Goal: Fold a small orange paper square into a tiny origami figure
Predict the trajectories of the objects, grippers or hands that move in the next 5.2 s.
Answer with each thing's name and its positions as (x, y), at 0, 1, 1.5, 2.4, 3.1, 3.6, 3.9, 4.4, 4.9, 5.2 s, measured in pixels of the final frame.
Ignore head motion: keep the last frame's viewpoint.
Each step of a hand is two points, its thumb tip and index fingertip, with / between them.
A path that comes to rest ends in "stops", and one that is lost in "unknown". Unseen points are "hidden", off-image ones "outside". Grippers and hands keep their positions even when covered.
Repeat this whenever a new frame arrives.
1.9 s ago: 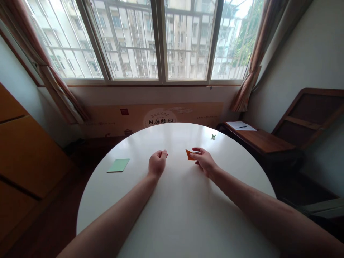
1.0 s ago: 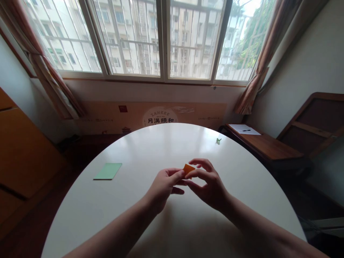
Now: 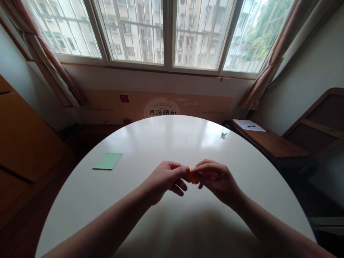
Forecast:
folded orange origami paper: (192, 176) (187, 176) (188, 180) (193, 194) stops
left hand: (193, 168)/(194, 180) (190, 173)/(188, 166) (186, 171)/(185, 164) (184, 211)/(199, 206) (184, 212)/(198, 207) (186, 218)/(199, 206) (188, 221)/(198, 209) (186, 219)/(197, 212) (184, 213)/(196, 209) (186, 213)/(197, 207)
right hand: (194, 177)/(192, 174) (191, 179)/(188, 172) (191, 184)/(190, 185) (200, 200)/(196, 199) (198, 194)/(197, 197) (198, 194)/(196, 198) (199, 194)/(197, 199) stops

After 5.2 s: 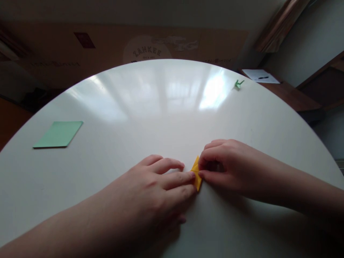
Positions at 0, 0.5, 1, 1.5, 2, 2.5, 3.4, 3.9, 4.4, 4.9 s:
left hand: (186, 210)/(204, 197) (185, 203)/(204, 196) (195, 207)/(202, 192) (193, 213)/(203, 193) (186, 219)/(200, 198) (189, 217)/(206, 193) (190, 214)/(200, 193) (190, 219)/(201, 199) (191, 220)/(206, 192) (189, 227)/(204, 195)

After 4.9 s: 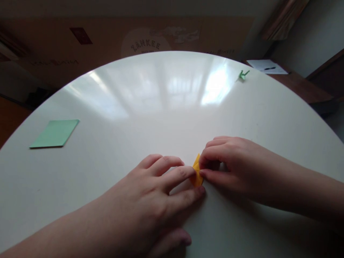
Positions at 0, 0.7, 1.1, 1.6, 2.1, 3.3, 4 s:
left hand: (190, 230)/(205, 196) (190, 220)/(204, 192) (188, 222)/(204, 197) (191, 235)/(205, 196) (190, 236)/(203, 197) (189, 232)/(205, 194) (201, 249)/(203, 192)
right hand: (205, 171)/(208, 179) (205, 170)/(210, 180) (204, 171)/(209, 180) (211, 157)/(210, 162) (215, 179)/(204, 190) (215, 179)/(218, 190) (208, 174)/(207, 173)

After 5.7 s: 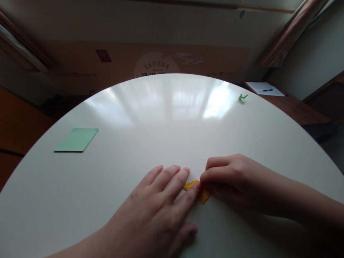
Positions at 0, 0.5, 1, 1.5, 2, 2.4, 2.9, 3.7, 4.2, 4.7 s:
folded orange origami paper: (199, 190) (198, 190) (203, 191) (202, 192) (203, 190) (203, 185) (208, 188) (204, 183) (201, 189) (201, 190)
left hand: (198, 223)/(201, 185) (195, 217)/(196, 188) (199, 222)/(202, 189) (199, 221)/(204, 194) (201, 224)/(203, 192) (210, 240)/(206, 195) (216, 250)/(218, 217) outside/(221, 219) outside/(217, 228) (191, 203)/(199, 199)
right hand: (210, 186)/(206, 193) (211, 184)/(207, 193) (211, 180)/(206, 187) (214, 188)/(202, 194) (226, 173)/(223, 182) (218, 195)/(218, 199) (216, 174)/(215, 179) (212, 173)/(207, 177) (214, 199)/(210, 204) (211, 198)/(216, 197)

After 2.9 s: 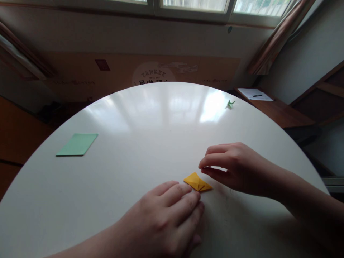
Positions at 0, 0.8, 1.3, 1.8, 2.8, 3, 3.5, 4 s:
folded orange origami paper: (197, 183) (195, 179) (193, 185) (193, 185) (192, 180) (192, 181) (190, 180) (196, 184)
left hand: (202, 231)/(206, 207) outside/(210, 211) outside/(206, 218) (183, 196)/(190, 194) (182, 202)/(194, 190) (180, 195)/(192, 186) (183, 190)/(191, 189) (188, 190)/(187, 191)
right hand: (205, 171)/(205, 175) (202, 171)/(198, 174) (204, 192)/(200, 197) (201, 192)/(206, 192) (200, 187)/(200, 188) (197, 189)/(199, 186) (199, 187)/(197, 187) (201, 174)/(200, 181)

